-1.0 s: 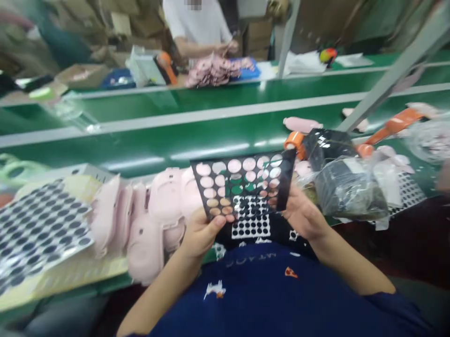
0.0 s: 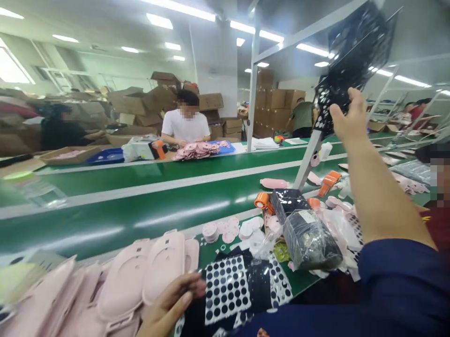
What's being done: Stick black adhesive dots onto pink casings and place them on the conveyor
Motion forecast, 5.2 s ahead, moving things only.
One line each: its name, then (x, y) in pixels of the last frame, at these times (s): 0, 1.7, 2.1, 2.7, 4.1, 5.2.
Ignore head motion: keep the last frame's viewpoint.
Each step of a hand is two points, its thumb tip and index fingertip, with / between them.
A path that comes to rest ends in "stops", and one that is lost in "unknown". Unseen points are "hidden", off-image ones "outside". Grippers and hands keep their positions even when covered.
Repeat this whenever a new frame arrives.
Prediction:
square white sheet of black dots: (226, 288) hidden outside stops
right hand: (334, 103)/(348, 91) (243, 287)/(232, 279) (244, 280)/(241, 276) (218, 296)/(219, 273) (220, 259)/(221, 247) (221, 270)/(226, 272)

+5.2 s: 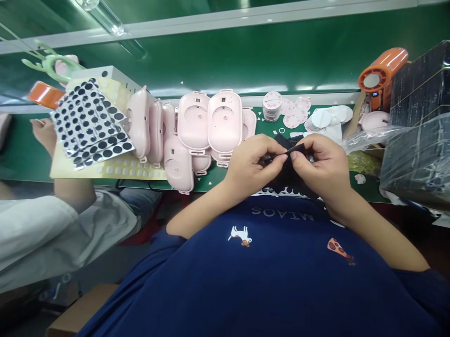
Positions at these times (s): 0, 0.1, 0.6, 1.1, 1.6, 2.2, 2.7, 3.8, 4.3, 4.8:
small black adhesive dot sheet: (288, 164) (288, 164) (273, 161) (269, 160) (270, 152) (269, 142) (271, 141) (304, 161) (298, 159) (298, 159)
left hand: (284, 154)/(283, 157) (284, 155)/(284, 158) (279, 146)/(270, 139) (288, 153)/(279, 150) (289, 153)/(278, 149) (287, 155)/(278, 148) (287, 157)/(277, 155) (227, 152)/(233, 148) outside/(275, 287) (285, 280)/(263, 264)
right hand: (290, 154)/(296, 159) (291, 152)/(297, 159) (290, 154)/(289, 160) (282, 163)/(286, 175) (282, 162)/(287, 176) (284, 160)/(288, 173) (285, 159)/(295, 172) (313, 168)/(307, 161) (251, 208)/(267, 207) (252, 218)/(259, 214)

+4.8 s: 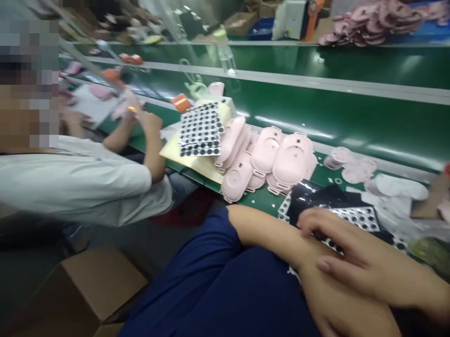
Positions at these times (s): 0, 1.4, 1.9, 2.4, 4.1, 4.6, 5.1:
small black adhesive dot sheet: (357, 218) hidden (208, 107) (199, 135) stops
stack of glossy black sheets: (330, 208) (352, 234) (192, 93) (194, 129) stops
left hand: outside/(311, 322) (300, 236)/(300, 206) (159, 187)/(174, 180) (271, 216)/(277, 216) (311, 230)/(316, 221) (320, 232)/(326, 224) (318, 233)/(326, 225)
right hand: (319, 266)/(321, 263) (380, 244)/(373, 239) (194, 73)/(197, 71) unknown

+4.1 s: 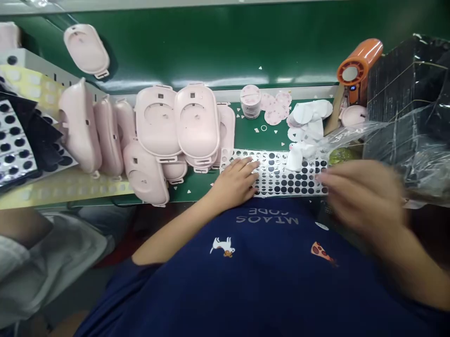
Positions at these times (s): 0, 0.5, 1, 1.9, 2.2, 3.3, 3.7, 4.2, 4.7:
pink oval casing: (197, 122) (197, 122) (197, 122) (197, 122) (195, 117) (234, 124) (237, 128) (222, 156) (229, 155)
black adhesive dot: hidden hidden (271, 167) (273, 168) (273, 169) (249, 131) (252, 136) (220, 139) (223, 123)
left hand: (256, 186)/(260, 175) (265, 183)/(270, 173) (264, 184)/(270, 173) (264, 185)/(271, 174) (219, 126)/(213, 114) (250, 157)/(215, 113) (251, 162)/(212, 119) (225, 160)/(201, 128) (222, 152)/(224, 126)
right hand: (299, 179)/(291, 178) (280, 170)/(278, 169) (279, 171)/(275, 171) (282, 172)/(279, 175) (275, 170)/(274, 174) (246, 129)/(258, 137) (245, 134)/(259, 113) (257, 130)/(255, 110) (272, 120)/(270, 122)

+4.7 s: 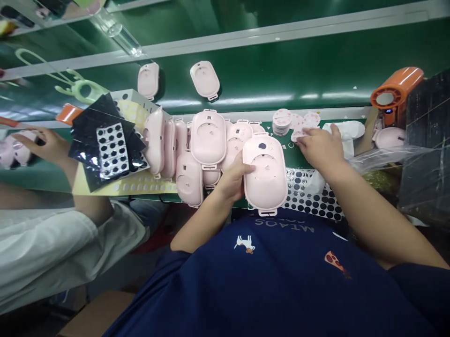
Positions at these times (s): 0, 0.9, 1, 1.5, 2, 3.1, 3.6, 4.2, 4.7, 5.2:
pink oval casing: (264, 172) (268, 170) (271, 172) (273, 166) (262, 81) (310, 81) stops
pink oval casing: (238, 144) (238, 144) (238, 144) (238, 144) hidden (278, 164) (312, 166) (311, 167) (261, 164) (268, 168)
black adhesive dot: (262, 146) (272, 150) (276, 152) (276, 146) (268, 59) (315, 64) stops
black adhesive dot: hidden hidden hidden hidden hidden hidden (335, 168) (328, 169) (259, 148) (268, 147)
round pink patterned disc: (300, 137) (269, 173) (270, 175) (274, 171) hidden (312, 75) stops
round pink patterned disc: hidden hidden hidden hidden hidden hidden hidden hidden (302, 137) (298, 147)
left hand: (257, 168)/(258, 145) (270, 177)/(262, 139) (272, 178)/(264, 139) (272, 171)/(254, 128) (280, 65)/(267, 60) (276, 174)/(270, 160) (299, 194)/(298, 164) (294, 196)/(290, 164) (255, 166)/(249, 146) (259, 157)/(266, 146)
right hand: (301, 141)/(297, 142) (282, 189)/(268, 180) (281, 178)/(271, 175) (300, 174)/(291, 175) (295, 189)/(287, 187) (305, 190)/(300, 194) (322, 167)/(332, 166) (318, 170)/(329, 154) (301, 148)/(293, 141) (305, 146)/(300, 150)

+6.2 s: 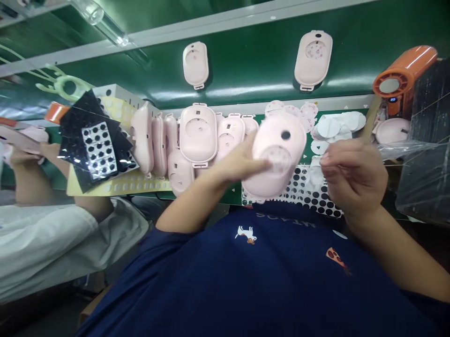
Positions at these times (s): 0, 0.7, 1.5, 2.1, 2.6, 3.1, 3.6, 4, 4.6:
pink oval casing: (275, 155) (261, 65) stops
pink oval casing: (230, 139) (230, 139) (232, 147) (262, 172) (270, 179) (270, 175) (270, 172) (277, 184) (263, 164)
black adhesive dot: (285, 135) (259, 44) stops
round pink patterned disc: (276, 160) (260, 56) stops
round pink patterned disc: hidden (292, 146) (291, 158) (263, 168) (273, 179) (274, 177) (274, 175) (280, 176) (265, 171)
left hand: (274, 160)/(270, 125) (226, 68)/(219, 85) (238, 143)/(229, 114) (259, 149)/(265, 134) (276, 186)/(272, 130) (274, 179)/(268, 128) (275, 176)/(268, 130) (289, 178)/(287, 140) (263, 176)/(259, 157)
right hand: (313, 166)/(307, 168) (294, 152)/(290, 145) (290, 157)/(294, 157) (277, 190)/(263, 184) (285, 207)/(270, 189) (284, 186)/(283, 188) (282, 179)/(279, 180) (286, 180)/(282, 178) (273, 175)/(273, 149)

